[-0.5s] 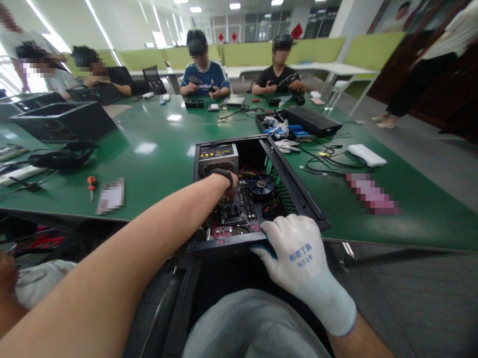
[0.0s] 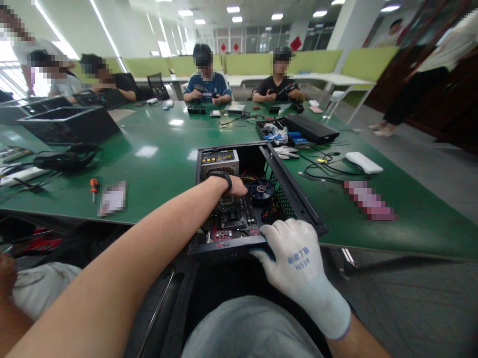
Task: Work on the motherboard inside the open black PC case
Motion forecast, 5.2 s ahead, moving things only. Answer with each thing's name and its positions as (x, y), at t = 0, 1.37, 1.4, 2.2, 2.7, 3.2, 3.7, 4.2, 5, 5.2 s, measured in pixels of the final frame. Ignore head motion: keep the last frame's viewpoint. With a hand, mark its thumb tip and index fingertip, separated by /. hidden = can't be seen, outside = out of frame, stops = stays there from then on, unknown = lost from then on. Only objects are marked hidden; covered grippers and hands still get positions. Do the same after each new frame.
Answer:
open black PC case: (252, 202) (237, 143) (238, 144) (255, 204) stops
right hand: (255, 249)/(264, 237) (242, 158)/(245, 149) (241, 160)/(246, 152) (258, 248)/(266, 237) (259, 254)/(268, 243) stops

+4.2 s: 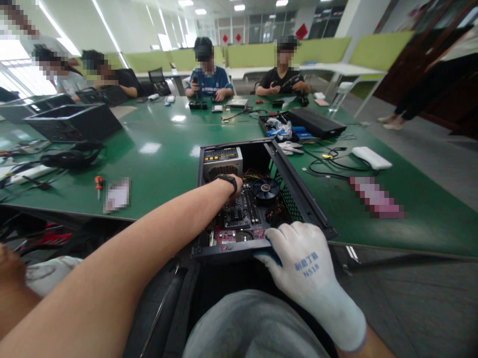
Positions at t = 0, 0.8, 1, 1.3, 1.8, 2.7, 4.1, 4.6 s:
right hand: (260, 252)/(269, 240) (260, 252)/(269, 240) (261, 251)/(269, 240) (261, 252)/(269, 240) (261, 252)/(269, 240) (261, 252)/(269, 239) (259, 252)/(267, 234) (342, 214)/(327, 211)

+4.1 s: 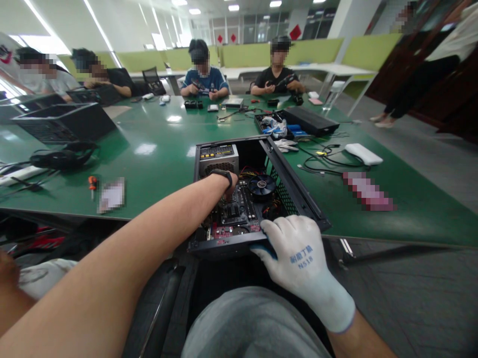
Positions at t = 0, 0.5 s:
right hand: (256, 246)/(263, 228) (335, 208)/(322, 205)

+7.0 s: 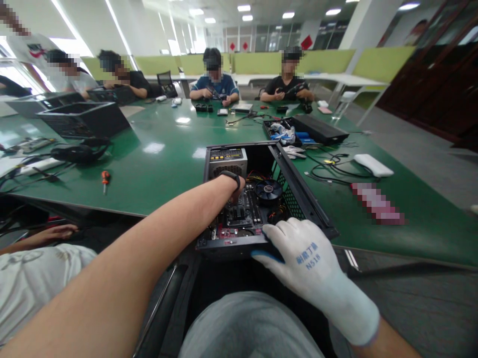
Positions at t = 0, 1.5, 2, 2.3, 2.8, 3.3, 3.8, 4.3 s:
open black PC case: (261, 201) (260, 200) (247, 161) (239, 137) (241, 139) (251, 178) (259, 199) (260, 198)
left hand: (232, 206)/(233, 194) (259, 181)/(251, 184) (238, 133)/(234, 144) (229, 139)/(225, 151) (218, 144)/(218, 149) (239, 168)/(239, 159) (233, 200)/(237, 195) (229, 202)/(234, 192)
right hand: (258, 252)/(266, 235) (260, 246)/(271, 239) (244, 175)/(256, 168) (242, 148)/(247, 140) (241, 153)/(247, 145) (252, 203)/(259, 193) (261, 245)/(266, 233) (260, 245)/(264, 232)

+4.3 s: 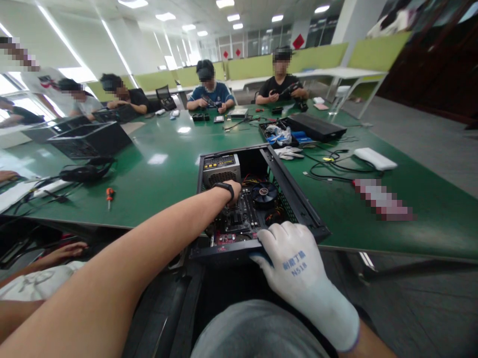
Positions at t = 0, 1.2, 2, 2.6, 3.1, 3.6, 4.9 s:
open black PC case: (254, 205) (254, 204) (254, 205) (255, 205) (255, 205) (255, 204) (232, 148)
left hand: (227, 209)/(233, 199) (231, 211)/(233, 198) (231, 213)/(234, 199) (232, 213)/(234, 199) (231, 213)/(233, 202) (243, 209)/(236, 202) (223, 156)/(225, 164)
right hand: (257, 253)/(261, 240) (258, 253)/(262, 240) (258, 252)/(263, 240) (258, 253)/(263, 240) (259, 252)/(264, 240) (258, 253)/(265, 241) (237, 157)/(241, 148)

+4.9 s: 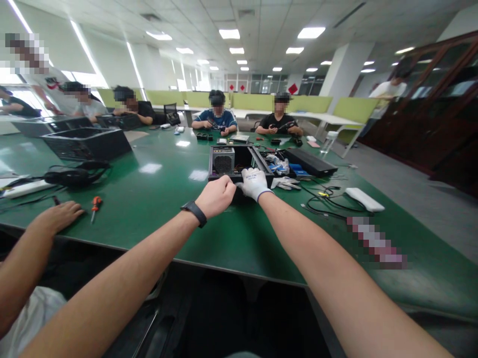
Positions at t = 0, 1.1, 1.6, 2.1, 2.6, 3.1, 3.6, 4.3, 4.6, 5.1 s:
open black PC case: (238, 174) (254, 220) (261, 244) (261, 245) (261, 245) (261, 246) (261, 245) (261, 243) (259, 243) (248, 196)
left hand: (232, 183)/(232, 191) (241, 214)/(239, 207) (233, 243)/(238, 232) (228, 244)/(234, 229) (228, 243)/(234, 228) (226, 242)/(233, 227) (229, 245)/(234, 229) (242, 240)/(239, 229) (253, 222)/(245, 216) (252, 189)/(242, 200)
right hand: (240, 182)/(244, 174) (254, 257)/(261, 245) (266, 308)/(270, 292) (264, 308)/(270, 294) (266, 309)/(270, 295) (266, 308)/(270, 294) (266, 308)/(271, 293) (260, 311)/(272, 296) (258, 305)/(272, 295) (245, 212)/(257, 204)

